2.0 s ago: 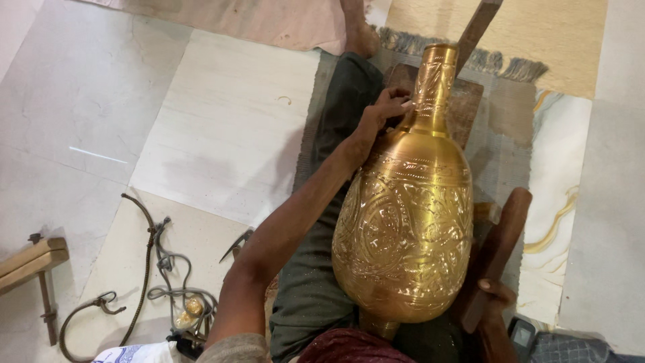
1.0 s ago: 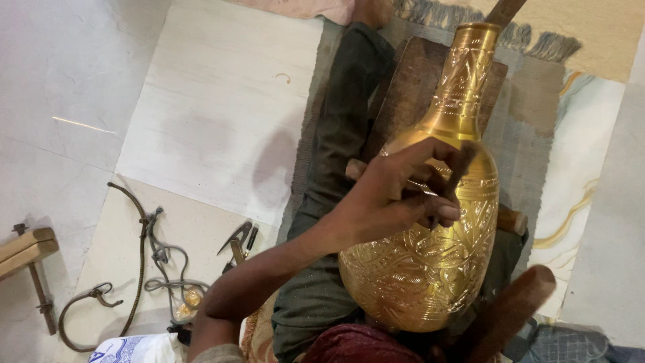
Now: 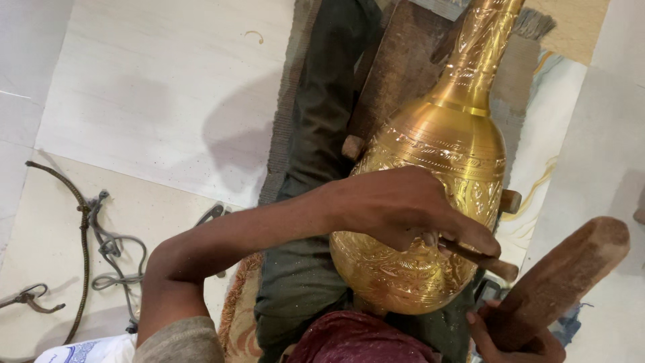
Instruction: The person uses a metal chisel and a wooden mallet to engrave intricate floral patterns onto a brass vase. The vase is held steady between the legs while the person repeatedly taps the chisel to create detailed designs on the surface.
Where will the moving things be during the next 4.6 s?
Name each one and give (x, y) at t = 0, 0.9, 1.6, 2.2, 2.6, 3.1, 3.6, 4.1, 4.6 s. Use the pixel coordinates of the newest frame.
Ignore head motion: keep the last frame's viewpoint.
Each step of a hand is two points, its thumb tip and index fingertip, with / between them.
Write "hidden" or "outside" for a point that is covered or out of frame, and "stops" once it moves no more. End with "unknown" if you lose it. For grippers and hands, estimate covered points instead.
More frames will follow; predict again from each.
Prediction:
wooden mallet stick: (556, 285) (611, 362) (615, 344) (619, 321) (617, 317) (590, 228) (641, 169) (599, 147) (479, 181)
metal chisel: (476, 257) (480, 262) (479, 258) (469, 245) (466, 242) (428, 191) (441, 210) (441, 209) (432, 205)
left hand: (429, 233)/(499, 249) (436, 233)/(501, 254) (431, 231)/(487, 241) (415, 238)/(477, 231) (411, 234)/(473, 224) (410, 212)/(437, 176) (394, 217)/(439, 190) (395, 216)/(440, 190) (389, 223)/(425, 192)
right hand: (476, 319)/(496, 308) (530, 325)/(538, 342) (543, 317)/(555, 326) (541, 307)/(556, 296) (543, 313)/(560, 302) (505, 298)/(521, 292) (551, 259)/(567, 255) (557, 242)/(570, 231) (556, 253)/(558, 224)

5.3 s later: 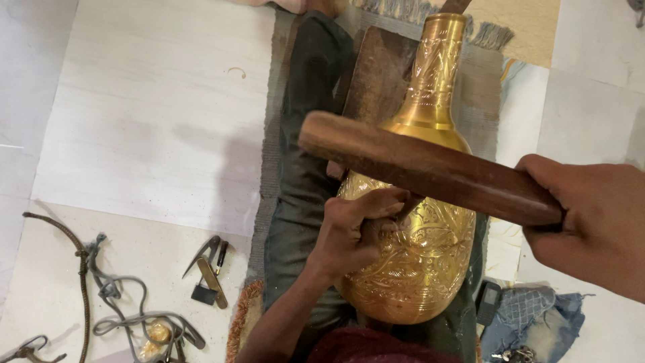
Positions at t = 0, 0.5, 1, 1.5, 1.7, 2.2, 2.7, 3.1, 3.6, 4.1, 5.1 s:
wooden mallet stick: (431, 169) (420, 134) (398, 152) (501, 162) (498, 200) (569, 215) (463, 210) (561, 172) (437, 196) (425, 184) (439, 165)
metal chisel: (407, 209) (403, 206) (391, 203) (422, 189) (433, 208) (439, 225) (422, 220) (431, 218) (408, 215) (406, 208) (414, 204)
left hand: (380, 228)/(404, 192) (375, 217)/(400, 185) (375, 217)/(389, 189) (404, 213)/(421, 171) (390, 223)/(436, 190) (387, 222)/(449, 206) (381, 230)/(437, 202) (386, 221)/(435, 201) (371, 231)/(415, 195) (373, 216)/(410, 192) (377, 225)/(410, 196)
right hand: (526, 238)/(522, 211) (510, 228)/(511, 202) (512, 226)/(499, 189) (469, 255)/(476, 241) (461, 275)/(476, 258) (500, 272)/(512, 265) (498, 268)/(506, 255) (504, 263)/(513, 261) (506, 281)/(505, 251) (509, 268)/(511, 241) (499, 240)/(508, 216)

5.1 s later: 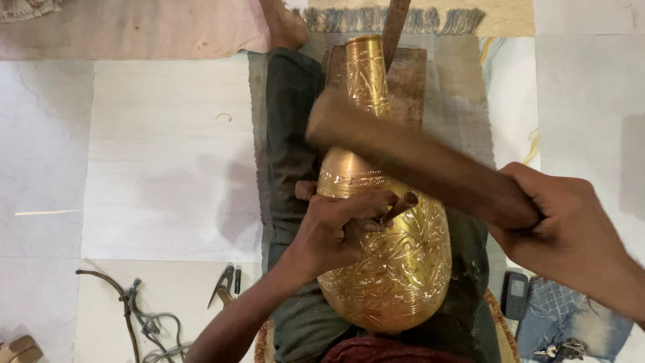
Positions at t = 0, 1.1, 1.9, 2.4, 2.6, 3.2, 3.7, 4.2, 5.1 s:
wooden mallet stick: (423, 163) (440, 105) (378, 170) (362, 128) (361, 135) (356, 98) (347, 114) (343, 135) (332, 131)
metal chisel: (397, 209) (378, 207) (370, 206) (361, 202) (360, 201) (361, 200) (363, 196) stops
left hand: (367, 235)/(389, 201) (351, 226)/(373, 183) (354, 219)/(368, 186) (350, 219)/(357, 186) (347, 209)/(354, 182) (348, 215)/(355, 182) (350, 213)/(355, 181) (345, 210)/(355, 179) (352, 212)/(354, 177)
right hand: (500, 228)/(504, 202) (472, 218)/(479, 192) (503, 217)/(500, 196) (465, 207)/(469, 178) (469, 206)/(464, 169) (450, 200)/(460, 167) (454, 200)/(457, 169) (448, 195)/(438, 169) (438, 191)/(421, 157)

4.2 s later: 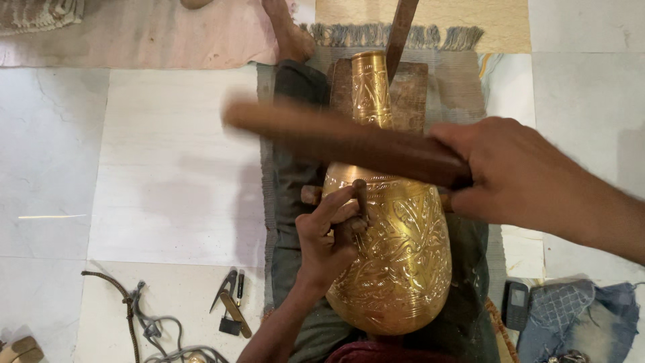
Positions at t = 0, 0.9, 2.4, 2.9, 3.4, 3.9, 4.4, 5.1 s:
wooden mallet stick: (348, 143) (337, 139) (339, 164) (329, 158) (317, 143) (327, 152) (304, 130) (536, 197)
metal chisel: (362, 203) (363, 199) (362, 204) (360, 202) (361, 202) (361, 200) (359, 201) (406, 193)
left hand: (348, 216)/(358, 186) (354, 218)/(357, 184) (357, 222)/(352, 186) (359, 220)/(355, 190) (359, 222)/(356, 189) (357, 217)/(353, 188) (357, 218)/(349, 187) (397, 220)/(400, 180)
right hand: (448, 203)/(438, 177) (438, 198)/(423, 166) (457, 174)/(436, 150) (452, 180)/(431, 155) (435, 169)/(421, 144) (450, 169)/(437, 147) (422, 168)/(408, 146) (475, 258)/(482, 257)

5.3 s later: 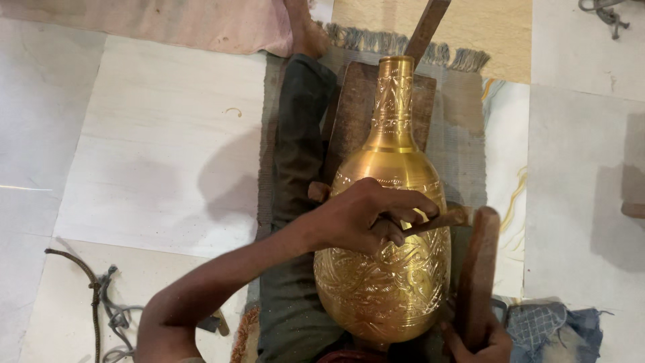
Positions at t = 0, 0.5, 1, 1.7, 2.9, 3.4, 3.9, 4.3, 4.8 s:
wooden mallet stick: (478, 278) (515, 282) (540, 284) (561, 281) (543, 265) (497, 258) (475, 249) (476, 229) (508, 305)
metal chisel: (433, 223) (434, 238) (430, 237) (428, 232) (414, 223) (397, 222) (380, 213) (342, 177) (436, 225)
left hand: (390, 232)/(431, 208) (397, 239)/(444, 221) (390, 246)/(434, 225) (397, 242)/(429, 223) (382, 226)/(414, 213) (375, 225)/(400, 212) (360, 224)/(388, 204) (348, 197)/(350, 177) (398, 229)/(439, 215)
right hand: (447, 323)/(460, 304) (528, 322)/(549, 299) (510, 321)/(530, 297) (538, 309)/(552, 286) (539, 321)/(559, 278) (522, 306)/(524, 256) (529, 312)/(520, 257) (521, 285)/(529, 234) (449, 305)/(452, 304)

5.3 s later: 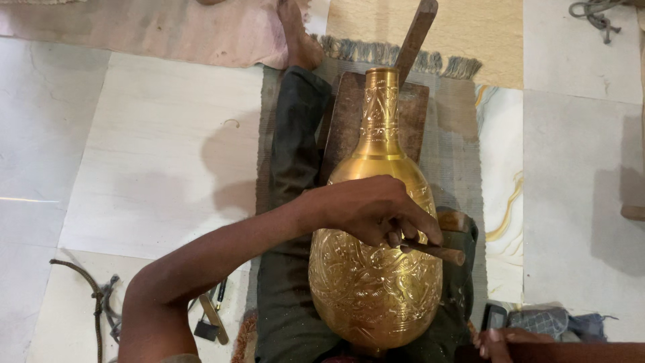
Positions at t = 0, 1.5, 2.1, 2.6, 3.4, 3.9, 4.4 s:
wooden mallet stick: (564, 354) (498, 286) (576, 303) (500, 254) (466, 224) (570, 263) (575, 194)
metal chisel: (433, 251) (424, 245) (419, 238) (407, 210) (403, 219) (404, 216) (393, 207)
left hand: (395, 243)/(442, 240) (386, 238)/(428, 233) (375, 233)/(421, 226) (371, 227)/(401, 203) (367, 226)/(398, 203) (376, 228)/(403, 207) (364, 216)/(392, 196)
right hand: (481, 314)/(483, 324) (490, 308)/(506, 301) (502, 306)/(519, 295) (510, 310)/(522, 298) (460, 266)/(477, 253) (517, 263)/(526, 255) (504, 257)/(513, 243)

